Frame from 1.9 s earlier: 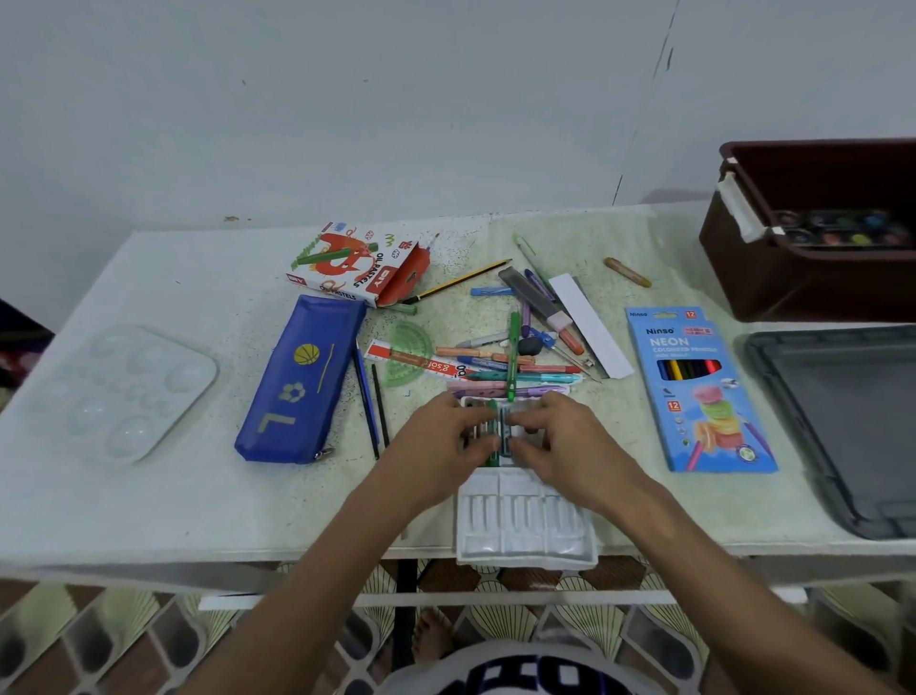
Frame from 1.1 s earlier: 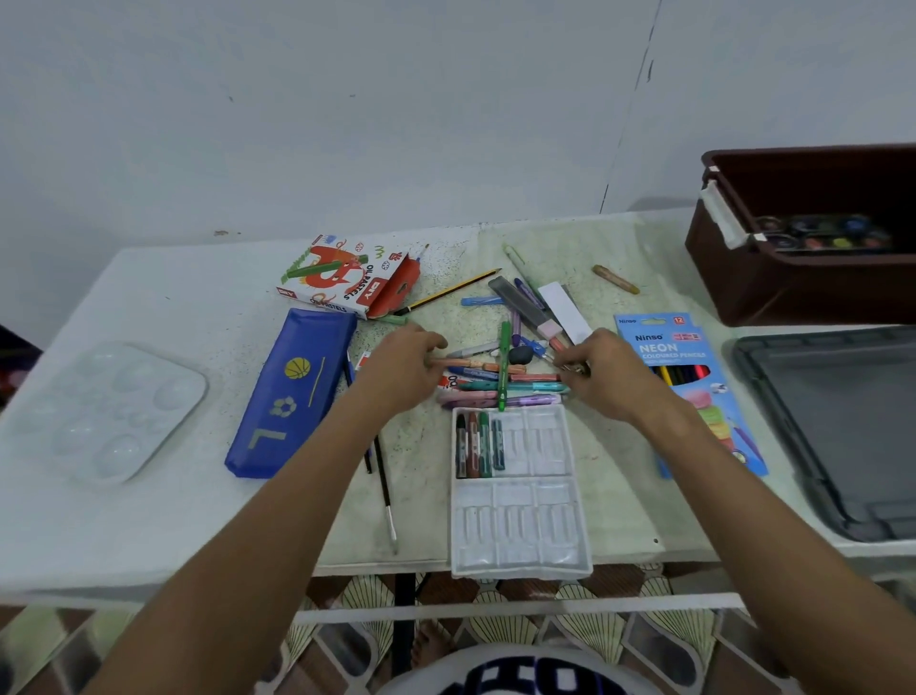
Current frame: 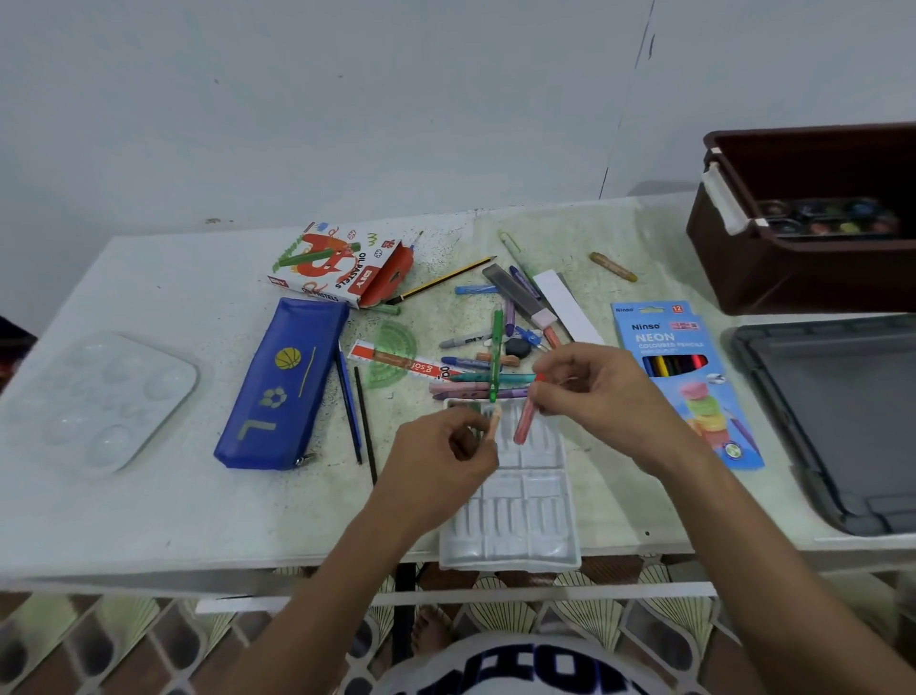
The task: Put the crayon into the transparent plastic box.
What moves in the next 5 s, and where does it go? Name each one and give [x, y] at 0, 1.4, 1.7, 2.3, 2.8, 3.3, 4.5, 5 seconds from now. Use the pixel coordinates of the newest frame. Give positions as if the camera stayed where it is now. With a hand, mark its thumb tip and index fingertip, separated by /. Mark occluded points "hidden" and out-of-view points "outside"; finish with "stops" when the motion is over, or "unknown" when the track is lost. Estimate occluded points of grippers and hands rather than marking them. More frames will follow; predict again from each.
red oil pastel: [525, 417] [513, 433] stops
pink oil pastel: [455, 387] [455, 387] [455, 387] [454, 384] [429, 374] [513, 423] [527, 437] [527, 436]
short light orange oil pastel: [498, 358] [498, 358] [498, 358] [497, 356] [507, 350] [538, 421] [540, 443] [541, 438]
left hand: [494, 441]/[497, 436] [509, 435]/[506, 420] [455, 382]/[460, 372] [433, 381]/[439, 371] [411, 376]/[413, 366] [518, 435]/[511, 440] [525, 419]/[525, 406] [451, 339]/[445, 325]
right hand: [530, 389]/[531, 375] [504, 447]/[501, 419] [523, 389]/[516, 371] [501, 357]/[495, 338] [506, 356]/[504, 352] [530, 423]/[539, 411] [537, 431]/[529, 410] [510, 332]/[510, 324]

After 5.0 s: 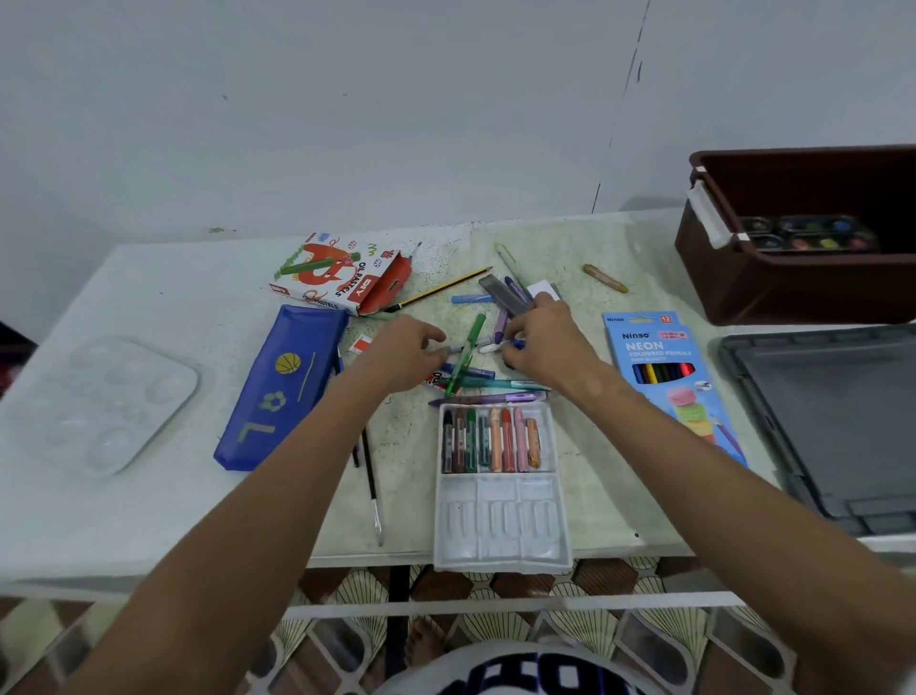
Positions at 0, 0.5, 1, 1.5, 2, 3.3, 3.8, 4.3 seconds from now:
gray oil pastel: [455, 350] [443, 347] [427, 370] [439, 511] [443, 523] [442, 535] stops
white oil pastel: [492, 347] [491, 347] [502, 318] [547, 417] [545, 435] stops
blue oil pastel: [471, 371] [471, 371] [471, 371] [471, 371] [471, 371] [471, 371] [458, 362] [423, 413]
purple oil pastel: [501, 325] [501, 325] [501, 325] [501, 325] [501, 325] [501, 325] [488, 331] [481, 424]
left hand: [447, 346]/[442, 333] [432, 344]/[430, 343] [413, 354]/[402, 341] [436, 457]/[436, 456] [453, 478]/[452, 465] [441, 359]/[442, 345] [439, 355]/[438, 354] [420, 390]/[406, 385]
right hand: [504, 340]/[505, 332] [498, 341]/[501, 338] [510, 329]/[511, 327] [538, 423]/[547, 403] [545, 424]/[542, 403] [511, 327]/[498, 324] [502, 330]/[492, 324] [473, 419]/[475, 420]

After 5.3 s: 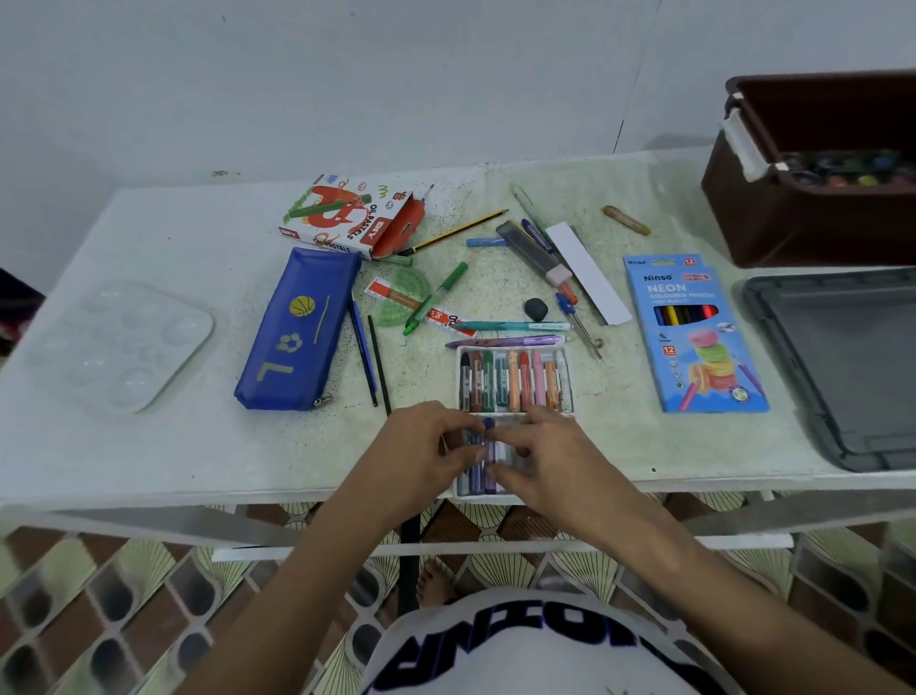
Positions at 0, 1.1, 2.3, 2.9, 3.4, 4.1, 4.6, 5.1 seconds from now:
light green oil pastel: [395, 259] [401, 259] [497, 441] [503, 453] stops
red-orange oil pastel: [567, 292] [576, 284] [520, 429] [516, 450] stops
light blue oil pastel: [485, 242] [485, 242] [485, 242] [485, 242] [485, 242] [486, 238] [465, 240] [445, 243]
yellow oil pastel: hidden hidden [533, 241] [533, 241] [533, 241] [533, 233] [518, 225] [502, 217]
left hand: [487, 441]/[490, 419] [390, 265]/[408, 248] [481, 441]/[506, 424] [498, 452]/[503, 433] [512, 453]/[508, 426] [475, 245]/[472, 227] [479, 244]/[474, 245] [441, 250]/[435, 249]
right hand: [483, 459]/[474, 422] [563, 277]/[577, 298] [537, 433]/[530, 432] [526, 438]/[512, 410] [511, 447]/[500, 402] [550, 239]/[540, 237] [520, 246]/[533, 250] [516, 231]/[517, 233]

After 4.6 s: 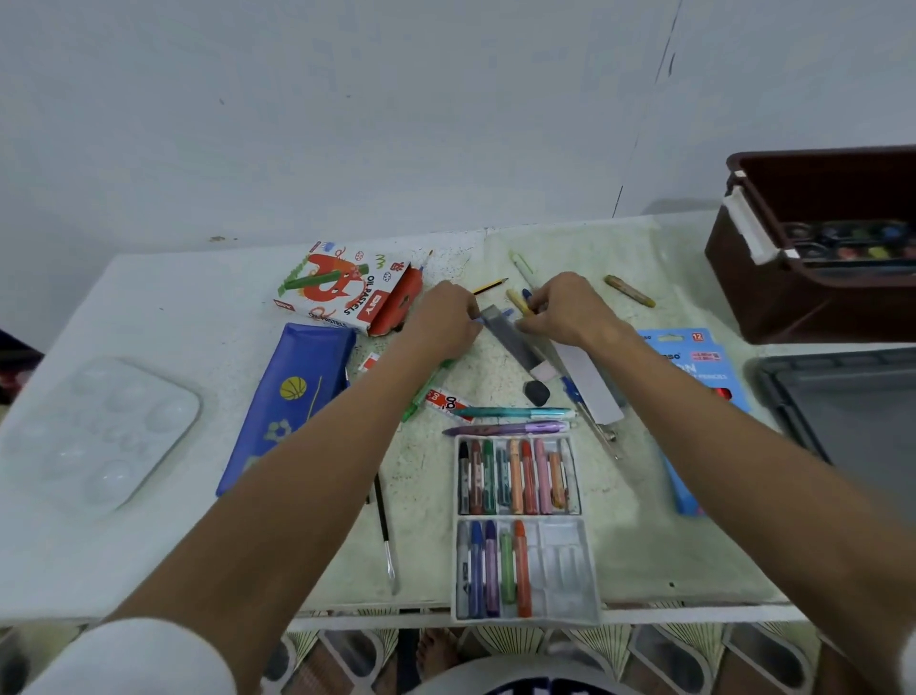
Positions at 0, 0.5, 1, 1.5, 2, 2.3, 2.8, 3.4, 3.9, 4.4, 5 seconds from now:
light blue oil pastel: [464, 323] [443, 325] [476, 407] [513, 505] [536, 563] [541, 577] [539, 572] stops
yellow oil pastel: [520, 304] [503, 301] [515, 398] [544, 484] [555, 561] [562, 574] [555, 572] stops
dark violet oil pastel: [538, 304] [538, 304] [538, 304] [538, 304] [538, 304] [538, 304] [538, 304] [538, 304] [545, 315] [537, 318] [559, 551]
ochre oil pastel: [630, 291] [630, 291] [630, 291] [630, 291] [630, 291] [630, 291] [630, 291] [630, 291] [622, 286] [592, 309] [589, 553]
left hand: [479, 319]/[474, 318] [440, 333]/[434, 329] [470, 419]/[460, 417] [513, 520]/[509, 504] [548, 580]/[541, 551] [542, 570]/[548, 534] [550, 574]/[546, 526] [533, 458]/[531, 454] [557, 305]/[540, 307] [543, 337]/[523, 311] [574, 581]/[566, 536]
right hand: [522, 322]/[535, 324] [518, 313]/[519, 313] [536, 382]/[531, 387] [562, 490]/[551, 476] [553, 568]/[550, 558] [571, 571]/[551, 540] [558, 579]/[546, 525] [577, 476]/[567, 445] [624, 292]/[626, 283] [599, 321]/[597, 305] [591, 578]/[584, 552]

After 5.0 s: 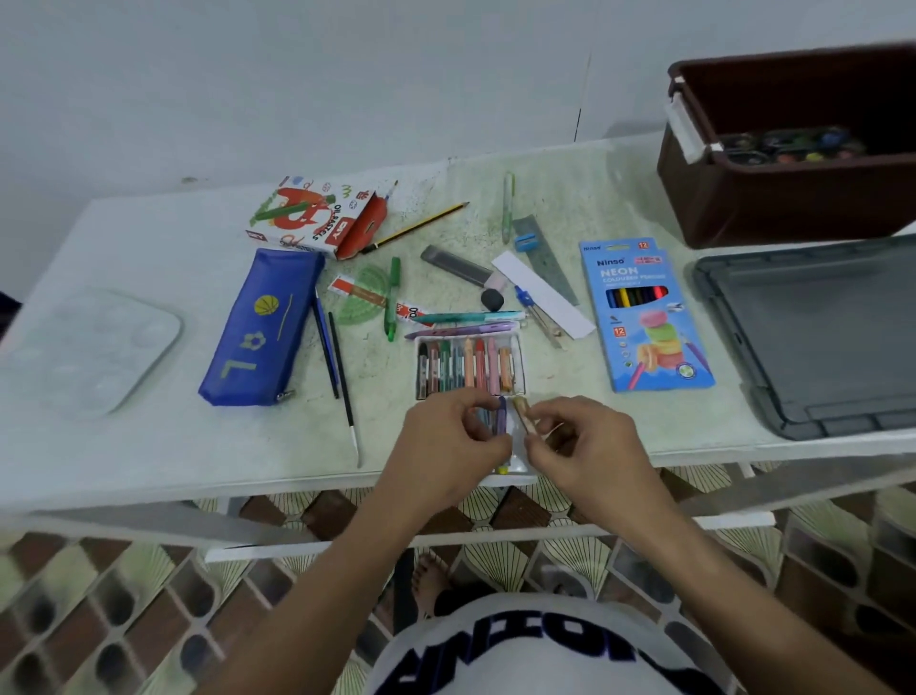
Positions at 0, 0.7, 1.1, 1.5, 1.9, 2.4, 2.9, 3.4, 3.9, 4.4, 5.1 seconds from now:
red and white oil pastels box: [313, 216] [313, 216] [313, 216] [313, 216] [313, 216] [313, 216] [306, 217] [327, 127] [515, 198] [565, 271] [647, 360]
dark violet oil pastel: [501, 420] [513, 440] stops
ochre oil pastel: [525, 417] [525, 437] stops
left hand: [509, 436]/[505, 404] [525, 435]/[524, 417] [525, 435]/[520, 405] [524, 433]/[516, 401] [492, 415]/[482, 390] [281, 356]/[254, 340] [278, 360]/[264, 348] [290, 347]/[274, 330] [505, 200]/[504, 184] [501, 252]/[525, 242] [417, 404]/[550, 376]
right hand: [525, 435]/[520, 416] [523, 433]/[519, 394] [521, 434]/[513, 389] [522, 434]/[512, 390] [510, 403]/[503, 384] [360, 260]/[345, 243] [349, 232]/[329, 222] [364, 131]/[389, 148] [527, 187]/[528, 205] [562, 354]/[546, 178] [618, 429]/[603, 298]

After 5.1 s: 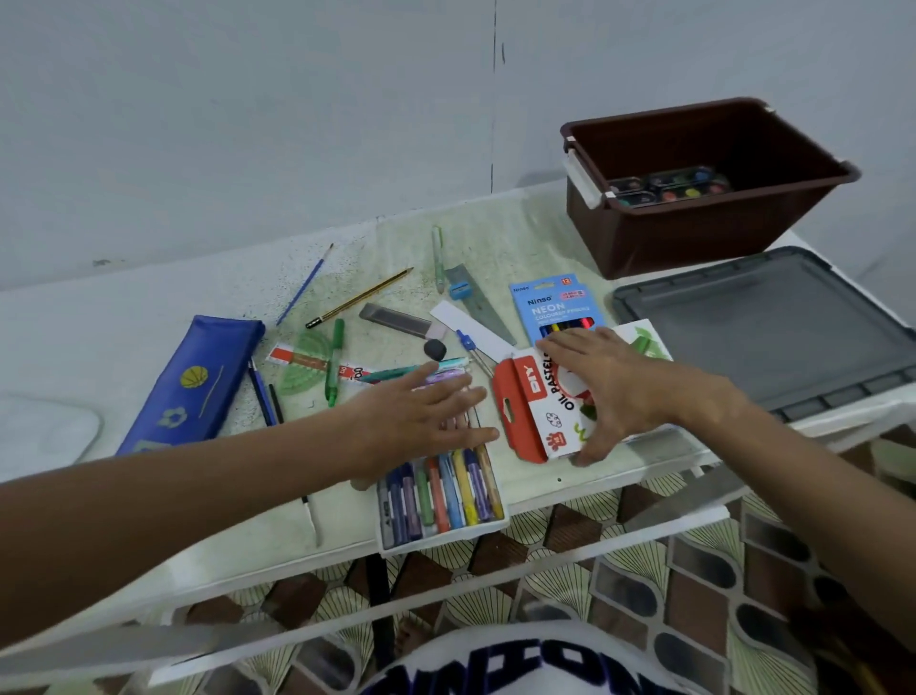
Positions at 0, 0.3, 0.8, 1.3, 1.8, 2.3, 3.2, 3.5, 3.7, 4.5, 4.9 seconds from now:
white plastic pastel tray: [437, 466] [447, 465] [338, 471] [363, 474] [376, 470] [417, 456] hidden hidden hidden hidden hidden
red and white oil pastels box: [584, 390] [583, 388] [507, 459] [502, 451] [503, 446] [503, 437] [481, 433] [456, 398] [430, 322] [711, 78] [706, 139]
left hand: [371, 468]/[498, 418] [397, 497]/[496, 397] [326, 540]/[359, 377] [383, 536]/[365, 400] [404, 529]/[382, 397] [450, 517]/[417, 384] [436, 516]/[423, 446] [412, 427]/[415, 382] [382, 333]/[357, 298] [634, 96]/[608, 75] [665, 194]/[635, 138]
right hand: [569, 460]/[536, 336] [566, 455]/[537, 336] [486, 548]/[450, 399] [465, 532]/[443, 401] [462, 526]/[445, 404] [461, 518]/[444, 393] [489, 498]/[476, 374] [477, 465]/[474, 346] [448, 392]/[470, 280] [776, 70]/[777, 33] [734, 135]/[737, 128]

